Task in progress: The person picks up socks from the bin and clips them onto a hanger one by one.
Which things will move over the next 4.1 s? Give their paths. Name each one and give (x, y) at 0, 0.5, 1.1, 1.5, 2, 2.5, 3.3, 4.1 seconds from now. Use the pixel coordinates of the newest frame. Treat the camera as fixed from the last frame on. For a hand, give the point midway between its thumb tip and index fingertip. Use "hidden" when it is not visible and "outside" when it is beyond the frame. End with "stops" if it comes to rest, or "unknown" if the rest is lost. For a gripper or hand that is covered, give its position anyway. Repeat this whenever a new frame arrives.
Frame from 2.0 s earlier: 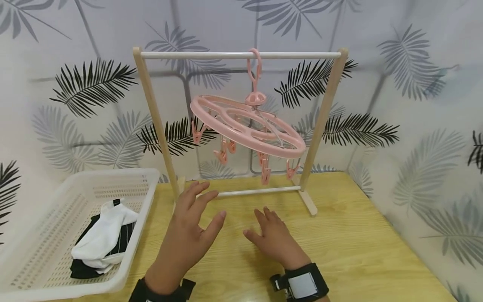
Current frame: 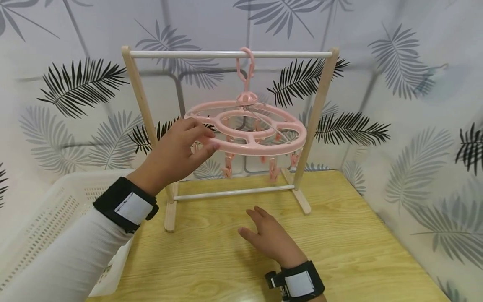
left hand: (219, 145) (220, 149) (220, 154) (223, 157) (223, 159) (223, 159) (225, 161) (198, 159)
right hand: (244, 214) (243, 208) (244, 202) (246, 194) (239, 167) (237, 172) (239, 174) (248, 176)

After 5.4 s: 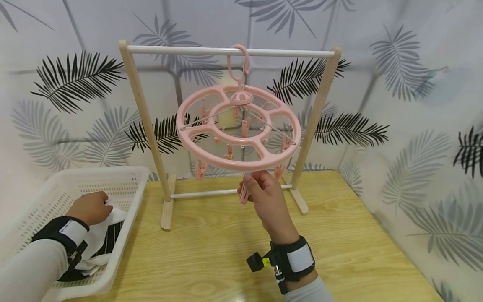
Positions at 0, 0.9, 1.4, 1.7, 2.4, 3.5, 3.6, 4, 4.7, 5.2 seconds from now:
white ankle sock: (100, 230) (106, 225) (107, 228) (107, 231) (106, 218) (185, 222) (192, 221) (218, 224) (235, 226) (235, 235)
left hand: (120, 199) (119, 209) (125, 204) (134, 199) (132, 187) (194, 198) (201, 199) (223, 205) (238, 207) (239, 205)

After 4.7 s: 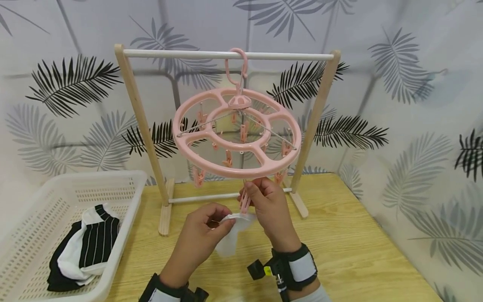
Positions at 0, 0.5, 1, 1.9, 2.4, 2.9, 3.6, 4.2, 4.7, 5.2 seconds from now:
white ankle sock: (232, 232) (232, 241) (238, 235) (243, 232) (248, 229) (258, 227) (261, 222) (270, 211) (276, 210) (282, 181)
left hand: (236, 212) (237, 209) (236, 206) (226, 198) (205, 157) (206, 154) (207, 161) (214, 161) (218, 161) (223, 166)
right hand: (247, 183) (244, 186) (244, 187) (248, 182) (252, 179) (257, 178) (268, 172) (275, 166) (275, 166) (288, 169)

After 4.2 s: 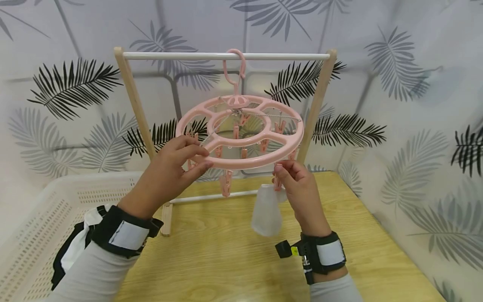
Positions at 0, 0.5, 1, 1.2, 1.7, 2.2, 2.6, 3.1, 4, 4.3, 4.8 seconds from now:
white ankle sock: (267, 210) (272, 209) (278, 181) (278, 181) (278, 181) (278, 181) (278, 181) (278, 181) (278, 181) hidden hidden
left hand: (214, 161) (218, 162) (222, 167) (221, 167) (223, 166) (223, 165) (223, 167) (225, 167) (227, 165) (190, 147) (117, 141)
right hand: (274, 165) (274, 165) (286, 168) (281, 172) (243, 175) (235, 176) (234, 180) (234, 182) (243, 180) stops

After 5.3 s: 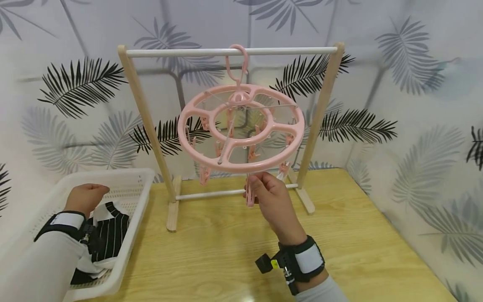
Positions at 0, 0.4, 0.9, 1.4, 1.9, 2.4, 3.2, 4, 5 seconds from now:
black and white striped sock: (110, 234) (110, 234) (109, 239) (114, 212) (149, 203) (207, 228) (243, 229) (246, 226) (248, 220)
left hand: (120, 184) (130, 198) (131, 202) (133, 180) (164, 171) (215, 200) (241, 206) (243, 197) (210, 164)

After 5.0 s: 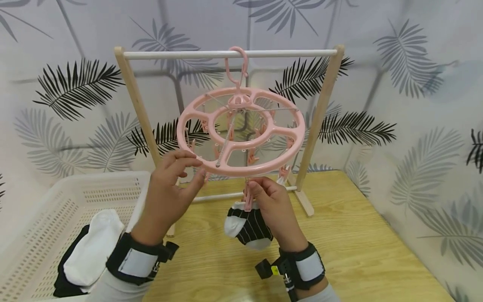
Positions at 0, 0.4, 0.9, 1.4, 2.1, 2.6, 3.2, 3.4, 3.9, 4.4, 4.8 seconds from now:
pink round clip hanger: (241, 129) (241, 130) (241, 130) (233, 130) stops
black and white striped sock: (250, 226) (251, 227) (255, 227) (256, 217) (274, 195) stops
left hand: (209, 168) (204, 156) (205, 164) (205, 164) (212, 165) (218, 168) (225, 171) (227, 171) (230, 170) (230, 174) (223, 171)
right hand: (248, 181) (249, 182) (253, 179) (259, 174) (272, 163) (250, 180) (228, 176) (224, 180) (228, 180) (229, 185) (234, 186)

